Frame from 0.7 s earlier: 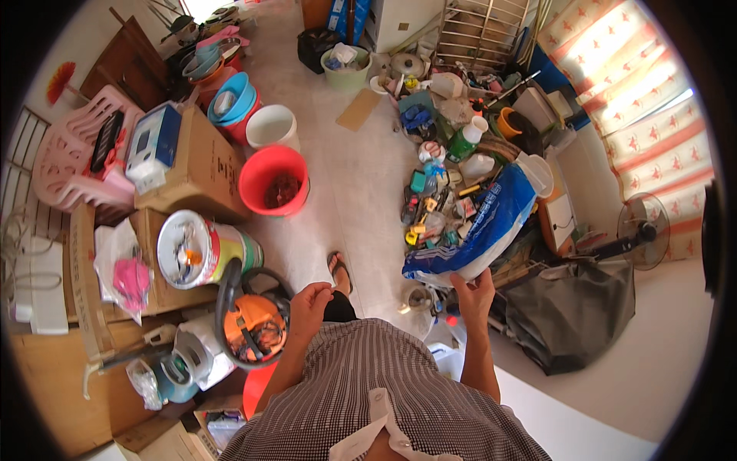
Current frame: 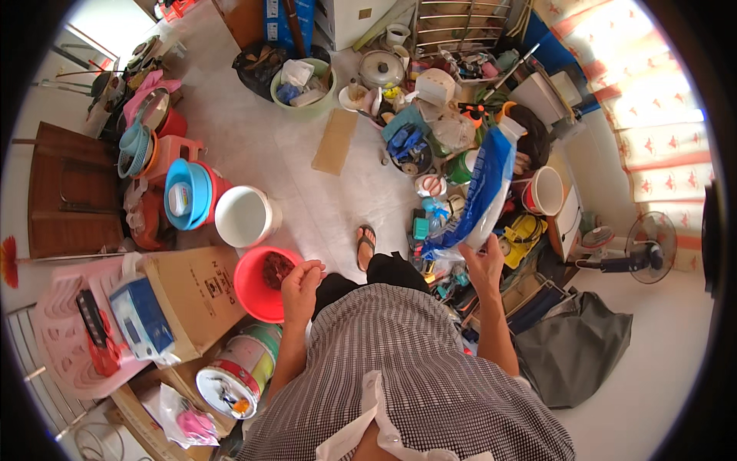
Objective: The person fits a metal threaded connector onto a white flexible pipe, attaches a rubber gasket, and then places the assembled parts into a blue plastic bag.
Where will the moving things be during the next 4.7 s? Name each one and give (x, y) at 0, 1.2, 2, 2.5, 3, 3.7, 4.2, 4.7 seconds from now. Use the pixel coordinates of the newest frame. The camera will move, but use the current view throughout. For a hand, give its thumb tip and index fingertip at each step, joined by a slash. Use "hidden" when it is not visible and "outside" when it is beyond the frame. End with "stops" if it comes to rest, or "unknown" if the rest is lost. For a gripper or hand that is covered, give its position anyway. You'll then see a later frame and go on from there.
blue and white plastic bag: (484, 190) (285, 51) (309, 75) (312, 76) (319, 91) stops
left hand: (313, 269)/(317, 263) (244, 102)/(249, 104) (267, 114)/(270, 118) (273, 117)/(276, 121) (281, 127)/(285, 132) (288, 130)/(292, 132) (271, 130)/(273, 130) (298, 263)/(297, 262)
right hand: (463, 244)/(476, 234) (317, 63)/(314, 55) (324, 81)/(330, 75) (331, 78)/(326, 76) (333, 103)/(334, 102) (335, 101)/(328, 98) (340, 102)/(343, 102) (326, 124)/(329, 124)

